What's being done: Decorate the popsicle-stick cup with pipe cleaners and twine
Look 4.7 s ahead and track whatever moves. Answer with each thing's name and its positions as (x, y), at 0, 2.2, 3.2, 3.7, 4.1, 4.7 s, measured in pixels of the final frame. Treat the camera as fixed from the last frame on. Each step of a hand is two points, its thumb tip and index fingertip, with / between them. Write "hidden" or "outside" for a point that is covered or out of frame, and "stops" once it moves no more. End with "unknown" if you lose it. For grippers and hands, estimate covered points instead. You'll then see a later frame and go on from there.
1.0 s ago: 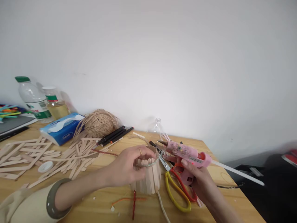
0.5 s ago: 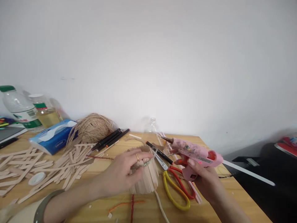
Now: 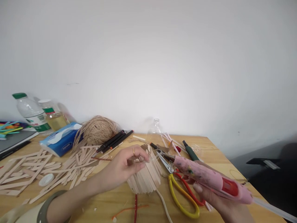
popsicle-stick cup: (146, 172) (148, 166) (149, 170) stops
pink hot glue gun: (209, 178) hidden (193, 190) (196, 183) (194, 189) (192, 201)
silver glitter pipe cleaner: (145, 160) (154, 187) (151, 187) stops
left hand: (144, 163)/(148, 163) (144, 181)/(145, 177) (144, 183)/(143, 181) (146, 183)/(141, 184) stops

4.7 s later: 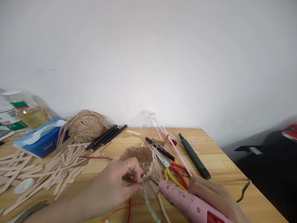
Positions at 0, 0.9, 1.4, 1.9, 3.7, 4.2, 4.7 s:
popsicle-stick cup: (143, 168) (142, 169) (145, 173) (146, 176) (137, 166) (137, 165) (141, 164)
pink hot glue gun: (193, 206) (203, 201) (209, 197) hidden (218, 150) stops
silver glitter pipe cleaner: (145, 188) (143, 188) (141, 190) (140, 194) (138, 154) (139, 158) (141, 160)
left hand: (137, 185)/(135, 185) (137, 183)/(136, 185) (134, 186)/(131, 191) (132, 192)/(127, 198) (136, 161)/(128, 152) (135, 166)/(131, 159) (136, 167)/(131, 162)

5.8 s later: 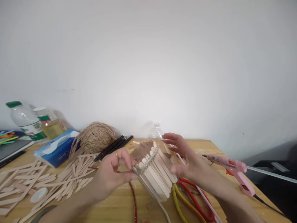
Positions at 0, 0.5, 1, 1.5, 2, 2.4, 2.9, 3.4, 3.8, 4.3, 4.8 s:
popsicle-stick cup: (153, 170) (147, 162) (143, 163) (142, 164) (141, 164) (140, 164) (140, 164) (139, 163) (139, 163) (143, 164) (145, 156)
silver glitter pipe cleaner: (148, 163) (145, 159) (139, 164) (138, 164) (138, 164) (137, 164) (137, 165) (137, 164) (138, 164) (140, 161) (143, 149)
left hand: (138, 174)/(127, 169) (132, 164)/(139, 151) (138, 165)/(138, 170) (137, 166)/(137, 167) (137, 165)/(133, 169) (137, 164)/(132, 169) (136, 164)/(130, 170) (136, 164)/(130, 172) (136, 165)/(129, 172) (128, 145)/(138, 153) (120, 133)/(127, 136)
right hand: (162, 167)/(164, 139) (157, 171)/(152, 143) (158, 174)/(145, 149) (157, 172)/(144, 151) (156, 172)/(143, 151) (156, 170)/(142, 150) (156, 171)/(143, 151) (156, 169)/(142, 151) (155, 169)/(142, 151) (154, 172)/(145, 147) (149, 164)/(158, 135)

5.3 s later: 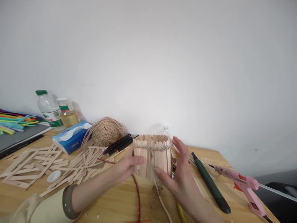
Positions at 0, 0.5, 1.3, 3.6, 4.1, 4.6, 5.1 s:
popsicle-stick cup: (152, 156) (152, 160) (149, 161) (154, 181) (154, 182) (151, 182) (153, 167)
silver glitter pipe cleaner: (153, 148) (152, 152) (150, 157) (158, 163) stops
left hand: (145, 160)/(148, 141) (144, 163)/(148, 141) (138, 165)/(150, 148) (140, 162)/(154, 167) (139, 162)/(155, 167) (138, 159)/(151, 169) unknown
right hand: (160, 164)/(175, 138) (159, 169)/(170, 148) (159, 185)/(196, 152) (171, 162)/(168, 173) (168, 164)/(166, 173) (184, 159)/(171, 165) (182, 165)/(177, 140)

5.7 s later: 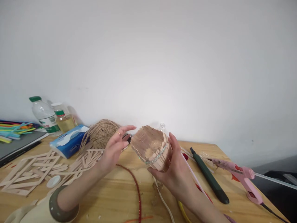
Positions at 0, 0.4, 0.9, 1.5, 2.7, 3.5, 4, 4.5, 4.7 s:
popsicle-stick cup: (152, 149) (152, 151) (152, 151) (150, 153) (148, 153) (149, 153) (153, 146) (154, 147) (147, 142)
silver glitter pipe cleaner: (157, 158) (153, 158) (153, 159) (151, 152) (149, 154) (149, 152) (156, 146) (155, 147) (142, 132)
left hand: (130, 144)/(136, 131) (146, 165)/(151, 156) (146, 165)/(144, 164) (145, 163)/(145, 156) (141, 157)/(141, 162) (143, 160)/(141, 163) (135, 157)/(139, 146) (153, 175)/(154, 145) (130, 146)/(147, 141)
right hand: (152, 165)/(170, 133) (155, 164)/(163, 137) (158, 163)/(161, 138) (159, 164)/(156, 143) (160, 165)/(153, 145) (159, 164)/(153, 146) (160, 156)/(159, 145) (156, 159)/(166, 154) (150, 171)/(170, 168)

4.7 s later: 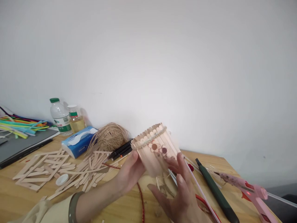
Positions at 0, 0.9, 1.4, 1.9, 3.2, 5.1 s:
popsicle-stick cup: (155, 149) (139, 139) (141, 140) (148, 148) (139, 162) (142, 158)
silver glitter pipe cleaner: (151, 139) (139, 131) (142, 128) (149, 143) (139, 154) (142, 151)
left hand: (140, 151)/(154, 148) (133, 142)/(136, 135) (129, 137)/(135, 137) (146, 159)/(141, 140) (135, 173)/(137, 152) unknown
right hand: (157, 178)/(180, 176) (167, 172)/(156, 165) (158, 170)/(151, 169) (144, 170)/(142, 172) (146, 183)/(145, 177) (151, 169)/(152, 162)

